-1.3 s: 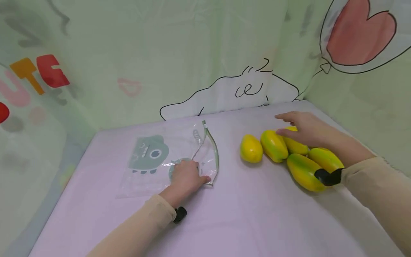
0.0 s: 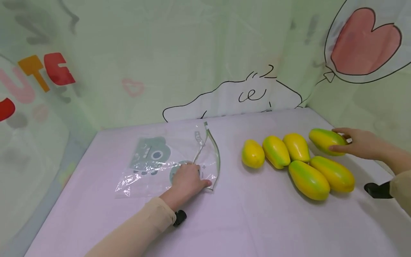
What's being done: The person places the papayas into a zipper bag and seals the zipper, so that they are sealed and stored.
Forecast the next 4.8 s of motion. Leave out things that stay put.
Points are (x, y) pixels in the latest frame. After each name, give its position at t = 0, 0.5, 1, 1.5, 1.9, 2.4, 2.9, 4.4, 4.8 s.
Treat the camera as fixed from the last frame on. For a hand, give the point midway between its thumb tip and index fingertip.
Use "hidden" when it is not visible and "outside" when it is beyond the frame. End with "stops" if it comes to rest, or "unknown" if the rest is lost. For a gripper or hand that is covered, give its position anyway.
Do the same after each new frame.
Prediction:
yellow-green papaya: (328, 142) (296, 123) (245, 128) (221, 144) (216, 149) (209, 149) (204, 148) (187, 144) (188, 144)
right hand: (340, 140) (308, 123) (258, 127) (234, 142) (227, 147) (222, 148) (217, 146) (213, 146) (223, 140)

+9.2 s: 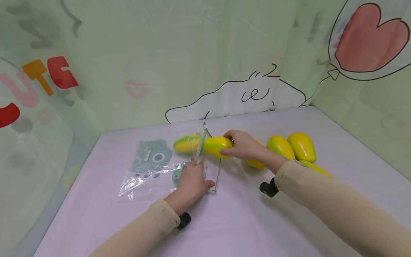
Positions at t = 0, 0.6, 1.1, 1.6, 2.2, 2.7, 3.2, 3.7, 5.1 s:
yellow-green papaya: (217, 147) (209, 147) (205, 147) (203, 148) (203, 147) (198, 146) (200, 150) stops
right hand: (231, 145) (222, 144) (219, 145) (218, 144) (218, 144) (218, 146) (230, 137) (297, 116) (306, 138)

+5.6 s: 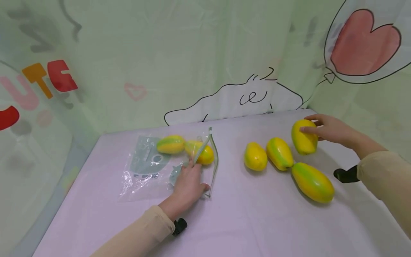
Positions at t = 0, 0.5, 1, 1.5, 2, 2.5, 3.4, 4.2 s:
yellow papaya: (304, 136) (282, 123) (235, 140) (221, 152) (219, 156) (214, 160) (211, 157) (199, 156)
left hand: (214, 178) (214, 178) (214, 177) (214, 176) (212, 175) (213, 174) (209, 170) (218, 168)
right hand: (312, 125) (292, 110) (244, 127) (231, 139) (228, 144) (225, 147) (229, 154) (218, 154)

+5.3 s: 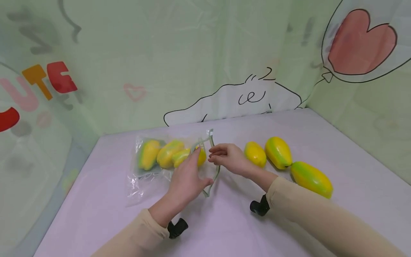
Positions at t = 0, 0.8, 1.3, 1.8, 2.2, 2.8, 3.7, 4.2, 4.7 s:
yellow-green papaya: (311, 179) (311, 179) (313, 180) (323, 160) (272, 146) (216, 167) (207, 170) (205, 175) (202, 179)
left hand: (216, 163) (216, 166) (212, 161) (212, 161) (213, 167) (216, 167) (219, 171) (217, 181) (211, 176)
right hand: (220, 154) (300, 140) (324, 180) (334, 162) (287, 146) (229, 164) (215, 168) (212, 172) (210, 176)

